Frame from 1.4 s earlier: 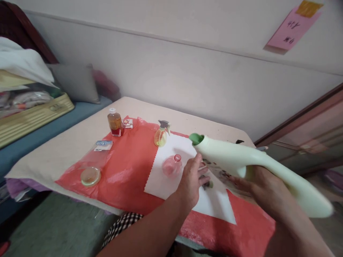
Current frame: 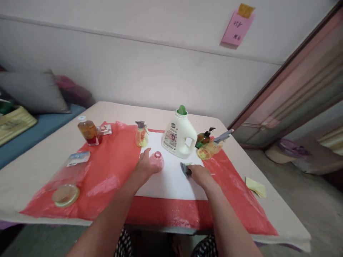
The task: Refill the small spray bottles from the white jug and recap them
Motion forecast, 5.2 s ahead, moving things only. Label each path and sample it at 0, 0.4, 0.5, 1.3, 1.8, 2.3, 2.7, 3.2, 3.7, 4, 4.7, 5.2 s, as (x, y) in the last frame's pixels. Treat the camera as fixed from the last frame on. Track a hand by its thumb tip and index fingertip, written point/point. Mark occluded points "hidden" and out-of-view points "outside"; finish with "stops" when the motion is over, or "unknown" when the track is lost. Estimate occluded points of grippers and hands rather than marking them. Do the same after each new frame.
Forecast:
small clear pink bottle: (156, 161) (164, 163) (168, 164) (179, 167) (178, 167) (181, 169) (179, 165) stops
grey trigger spray head: (186, 170) (220, 139) (222, 139) (188, 151) (188, 152) (190, 151) (188, 147) stops
left hand: (159, 165)/(151, 150) (164, 166)/(163, 158) (168, 168)/(167, 159) (182, 173)/(179, 160) (179, 173)/(176, 159) (183, 175)/(180, 160) (184, 171)/(178, 158) (185, 168)/(178, 156) (183, 166)/(178, 157) (185, 166)/(178, 156) (183, 163)/(178, 159) (182, 162)/(178, 157)
right hand: (192, 174)/(188, 173) (211, 146)/(212, 140) (211, 147)/(212, 140) (184, 161)/(184, 156) (181, 160)/(182, 157) (185, 161)/(184, 156) (181, 156)/(183, 151) (182, 154)/(180, 153) (181, 154)/(184, 153) (183, 154)/(181, 151) (179, 155)/(185, 153) (181, 155)/(186, 150)

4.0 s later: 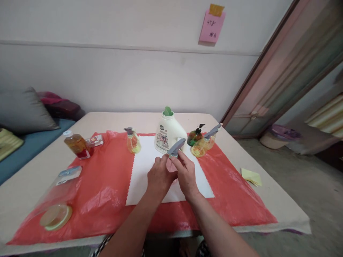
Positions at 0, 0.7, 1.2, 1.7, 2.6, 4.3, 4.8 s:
small clear pink bottle: (171, 166) (170, 167) (170, 167) (172, 165) hidden (215, 155) (215, 155)
grey trigger spray head: (176, 148) (175, 149) (175, 148) (176, 148) hidden (231, 141) (231, 141)
small clear yellow bottle: (133, 144) (133, 144) (133, 144) (133, 144) (133, 144) (140, 162) (182, 186)
grey trigger spray head: (129, 131) (129, 131) (129, 131) (129, 131) (129, 131) (150, 139) (191, 145)
left hand: (176, 168)/(170, 158) (174, 165)/(170, 161) (173, 164)/(170, 159) (173, 163)/(170, 160) (174, 168)/(167, 155) (145, 157)/(141, 144) (188, 183)/(187, 171)

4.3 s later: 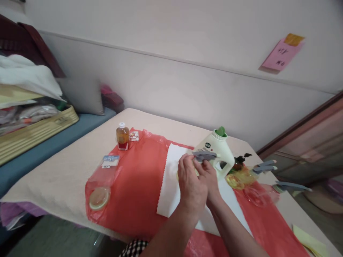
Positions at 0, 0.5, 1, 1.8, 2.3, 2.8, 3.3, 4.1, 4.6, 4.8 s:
white detergent jug with green spout: (218, 150) (218, 150) (218, 150) (218, 150) (218, 150) (217, 154) (252, 170) (290, 207) (298, 208) (301, 209)
small clear yellow bottle: (182, 173) (246, 226) (250, 217) (213, 203) (187, 179) (189, 184) stops
grey trigger spray head: (204, 156) (267, 182) (304, 191) (306, 187) (234, 201) (236, 208) stops
left hand: (196, 173)/(195, 158) (263, 229)/(250, 209) (243, 195)/(232, 193) (220, 207)/(211, 192) (191, 185)/(183, 165) (223, 186)/(216, 167) (235, 191)/(214, 171) (213, 174)/(217, 179) (211, 173)/(218, 177) (211, 173)/(219, 176)

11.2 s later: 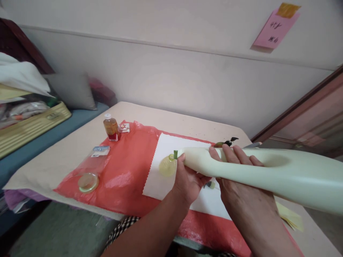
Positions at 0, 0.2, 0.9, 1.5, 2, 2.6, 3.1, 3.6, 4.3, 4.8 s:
white detergent jug with green spout: (260, 173) (259, 173) (243, 151) (201, 140) (202, 137) stops
small clear yellow bottle: (167, 166) (167, 166) (167, 166) (167, 166) (167, 166) (173, 162) (185, 167) (193, 167) (200, 168) (214, 178)
grey trigger spray head: (210, 184) (210, 184) (210, 184) (210, 184) (210, 184) (259, 149) (258, 153) (228, 155) (240, 154) (294, 159)
left hand: (184, 153)/(200, 152) (185, 152)/(200, 152) (189, 152)/(195, 156) (198, 160)/(197, 165) (189, 157)/(188, 160) (174, 171)/(171, 158) (184, 175)/(182, 162) (194, 176)/(190, 163) (204, 174)/(196, 158) (201, 160)/(203, 169)
right hand: (226, 173)/(211, 149) (227, 172)/(212, 149) (229, 160)/(243, 142) (200, 143)/(205, 140) (214, 166)/(210, 162) (225, 153)/(224, 146) (219, 157)/(221, 149) (205, 162)/(203, 155) (209, 156)/(206, 154) (236, 156)/(227, 159)

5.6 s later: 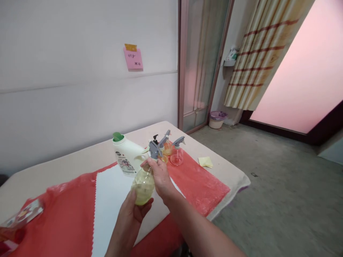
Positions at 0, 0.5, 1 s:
small clear yellow bottle: (143, 186) (137, 185) (161, 172)
grey trigger spray head: (154, 150) (147, 150) (162, 152)
left hand: (137, 186)/(142, 185) (130, 186)/(136, 184) (133, 189)/(136, 190)
right hand: (148, 159)/(144, 165) (145, 163)/(142, 161) (159, 162)/(161, 161)

